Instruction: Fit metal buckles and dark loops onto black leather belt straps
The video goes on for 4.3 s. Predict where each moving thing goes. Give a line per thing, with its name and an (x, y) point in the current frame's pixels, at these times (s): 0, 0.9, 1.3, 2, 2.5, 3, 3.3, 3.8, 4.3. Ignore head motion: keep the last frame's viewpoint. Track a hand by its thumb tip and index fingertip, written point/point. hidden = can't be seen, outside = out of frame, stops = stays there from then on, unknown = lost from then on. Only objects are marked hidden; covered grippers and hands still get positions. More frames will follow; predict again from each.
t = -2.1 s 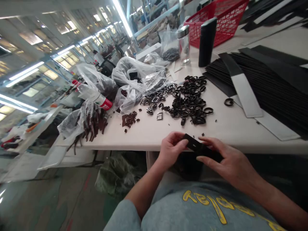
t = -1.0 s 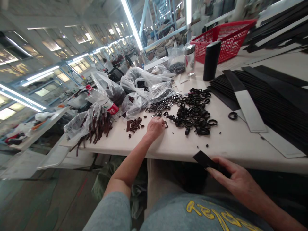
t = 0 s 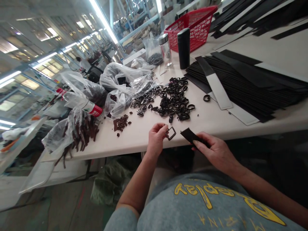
black leather belt strap: (194, 139) (188, 141) (188, 142) (183, 139) (184, 139) (184, 140) (186, 141) (193, 143) (192, 151)
square metal buckle: (170, 133) (178, 134) (181, 138) (183, 137) (184, 141) (184, 142) (186, 143) (190, 140) (185, 146)
left hand: (168, 126)/(165, 128) (173, 133)/(171, 135) (175, 135)/(173, 137) (177, 136)/(175, 137) (181, 136)/(171, 124) (181, 137)/(179, 134) (183, 138)/(181, 138) (188, 147)/(189, 135) (193, 160)/(190, 142)
right hand: (194, 141)/(192, 141) (188, 144)/(185, 145) (188, 145)/(184, 146) (189, 147)/(184, 147) (188, 145)/(184, 146) (188, 146)/(185, 145) (187, 146)/(189, 152) (192, 144)/(193, 149) (193, 150)/(197, 157)

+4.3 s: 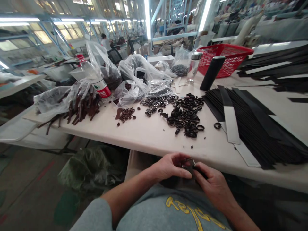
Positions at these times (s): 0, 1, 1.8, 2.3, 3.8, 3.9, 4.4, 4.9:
black leather belt strap: (192, 169) (192, 166) (219, 122) (234, 123) (237, 127) (234, 128) (231, 129) (246, 130)
square metal buckle: (192, 163) hidden (199, 146) (214, 149) (207, 149) (205, 150) (206, 150) (211, 150)
left hand: (193, 180)/(191, 160) (183, 172)/(189, 173) (200, 152)/(199, 152) (183, 136)/(180, 134) (205, 149)/(203, 143) (204, 149)/(204, 143) (202, 148)/(202, 143) (202, 150)/(208, 144)
right hand: (191, 169)/(192, 177) (224, 158)/(216, 161) (199, 146)/(189, 143) (208, 142)/(202, 141) (199, 148)/(197, 153) (199, 148)/(196, 153) (198, 150)/(195, 152) (206, 147)/(199, 148)

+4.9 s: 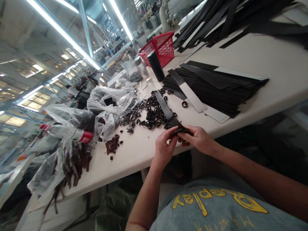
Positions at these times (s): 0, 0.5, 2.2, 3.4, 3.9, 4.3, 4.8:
black leather belt strap: (170, 116) (171, 126) (272, 16) (278, 25) (278, 25) hidden hidden
black leather belt strap with pale patch: (186, 89) (186, 89) (186, 89) (183, 112) (188, 127) (196, 130) (182, 147)
left hand: (178, 137)/(180, 129) (160, 119)/(168, 119) (160, 141)/(158, 133) (164, 116)/(174, 113) (151, 118)/(153, 117) (140, 138)/(148, 137) (161, 151)/(159, 139)
right hand: (176, 134)/(177, 136) (177, 136)/(179, 140) (292, 28)/(290, 36) (179, 118)/(181, 118) unknown

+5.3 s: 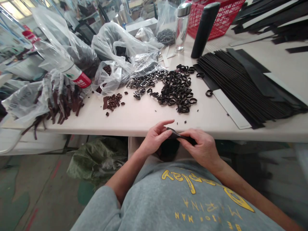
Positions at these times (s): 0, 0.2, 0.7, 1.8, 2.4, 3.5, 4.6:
black leather belt strap with pale patch: (180, 136) (184, 137) (199, 124) (193, 118) (190, 119) (193, 130) (192, 118)
dark leather loop: hidden hidden hidden (166, 106) (180, 113) (190, 127) (196, 122)
left hand: (173, 132)/(174, 122) (177, 136)/(181, 133) (181, 130)/(181, 138) (165, 98)/(163, 107) (181, 108)/(175, 113) (190, 118)/(196, 120) (157, 102)/(161, 99)
right hand: (179, 137)/(179, 137) (181, 136)/(181, 138) (197, 125)/(197, 126) (196, 120)/(195, 121) (194, 121)/(194, 124) (194, 132)/(193, 131) (191, 124)/(190, 128)

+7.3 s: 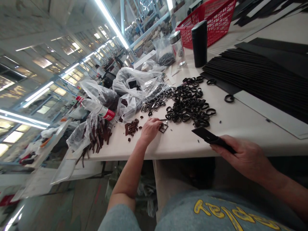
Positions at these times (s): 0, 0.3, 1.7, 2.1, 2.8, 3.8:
black leather belt strap with pale patch: (211, 139) (211, 139) (211, 138) (202, 143) stops
dark leather loop: (217, 141) (217, 141) (216, 140) (207, 145) hidden hidden
square metal buckle: (162, 122) (162, 122) (168, 124) (182, 130) (202, 141) (205, 146)
left hand: (159, 125)/(163, 124) (160, 123)/(160, 124) (165, 119)/(164, 119) (178, 125)/(176, 127) (195, 139)/(194, 141) (201, 143)/(184, 126)
right hand: (214, 144)/(216, 145) (214, 145)/(217, 147) (213, 144)/(217, 148) (207, 149)/(211, 155) (205, 150)/(206, 153) (207, 154)/(204, 158)

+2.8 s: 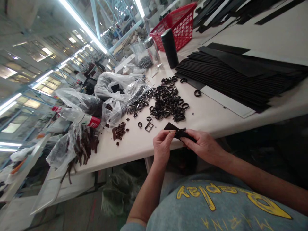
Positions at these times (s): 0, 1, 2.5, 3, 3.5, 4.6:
black leather belt strap with pale patch: (180, 133) (180, 135) hidden hidden (196, 150) (178, 100)
square metal buckle: (179, 132) (182, 136) hidden hidden hidden (187, 120)
left hand: (173, 131)/(173, 133) (178, 133)/(164, 122) unknown

